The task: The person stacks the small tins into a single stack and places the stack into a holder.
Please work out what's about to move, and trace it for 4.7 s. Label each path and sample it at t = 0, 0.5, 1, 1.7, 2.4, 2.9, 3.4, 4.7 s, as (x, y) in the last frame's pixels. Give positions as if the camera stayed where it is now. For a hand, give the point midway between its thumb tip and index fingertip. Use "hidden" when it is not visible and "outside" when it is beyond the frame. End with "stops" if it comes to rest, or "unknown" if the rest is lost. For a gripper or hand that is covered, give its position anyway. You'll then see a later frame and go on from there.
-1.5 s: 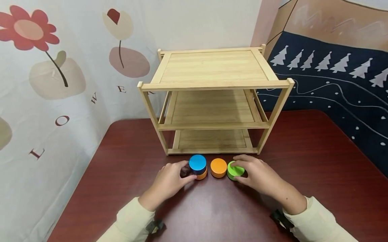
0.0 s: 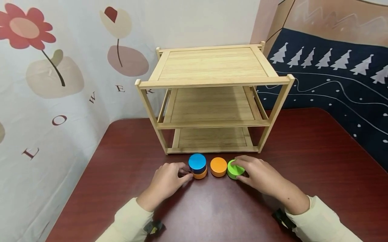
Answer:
green round tin: (235, 169) (236, 170) (236, 170) (234, 173) (230, 171) (225, 166) (219, 161) (207, 157)
right hand: (229, 173) (230, 173) (230, 173) (228, 176) (224, 174) (219, 169) (213, 164) (200, 161)

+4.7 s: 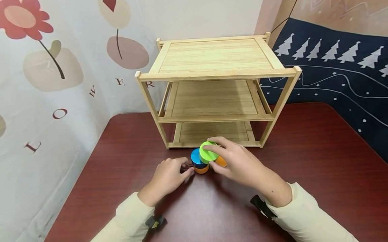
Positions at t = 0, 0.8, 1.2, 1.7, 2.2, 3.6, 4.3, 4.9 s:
green round tin: (209, 153) (201, 150) stops
right hand: (202, 156) (195, 155) (193, 154) (192, 154) (192, 155) (203, 150) (210, 153) (211, 160)

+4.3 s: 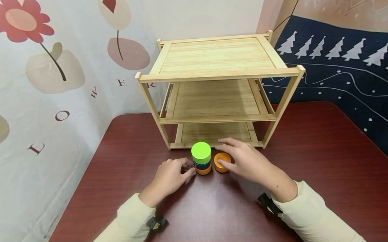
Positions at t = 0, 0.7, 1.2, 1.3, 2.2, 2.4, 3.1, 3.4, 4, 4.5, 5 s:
right hand: (211, 154) (213, 161) (214, 164) stops

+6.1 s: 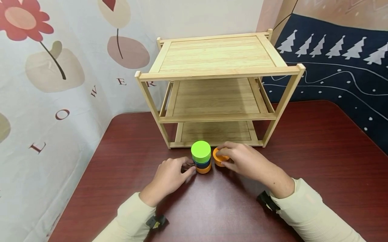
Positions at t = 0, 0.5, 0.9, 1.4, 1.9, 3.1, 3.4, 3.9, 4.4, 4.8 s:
orange round tin: (221, 157) (220, 154) (219, 153) (219, 151) (219, 150) (219, 146) stops
right hand: (214, 161) (211, 159) (211, 158) (212, 156) (212, 155) (212, 151) (212, 150) stops

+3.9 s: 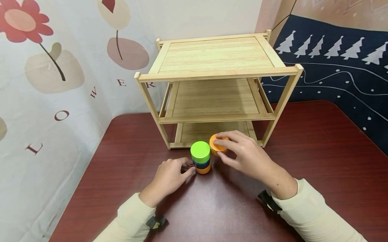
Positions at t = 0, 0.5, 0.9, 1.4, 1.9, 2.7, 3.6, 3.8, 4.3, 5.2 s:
orange round tin: (218, 145) (218, 144) (219, 143) (219, 142) (219, 141) (219, 140) (214, 137) (213, 137) (210, 137) (204, 140)
right hand: (211, 149) (211, 148) (211, 148) (211, 147) (212, 146) (212, 145) (207, 141) (206, 142) (203, 142) (196, 145)

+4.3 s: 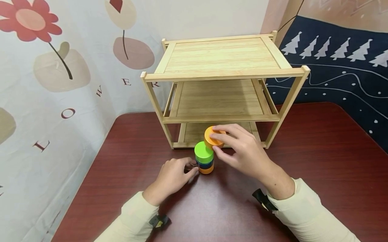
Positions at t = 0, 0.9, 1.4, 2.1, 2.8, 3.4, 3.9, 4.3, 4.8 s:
orange round tin: (214, 137) (208, 140) (204, 143) stops
right hand: (207, 142) (200, 145) (196, 148) (194, 149) (213, 137) (215, 138) (212, 143) (211, 147) (208, 152)

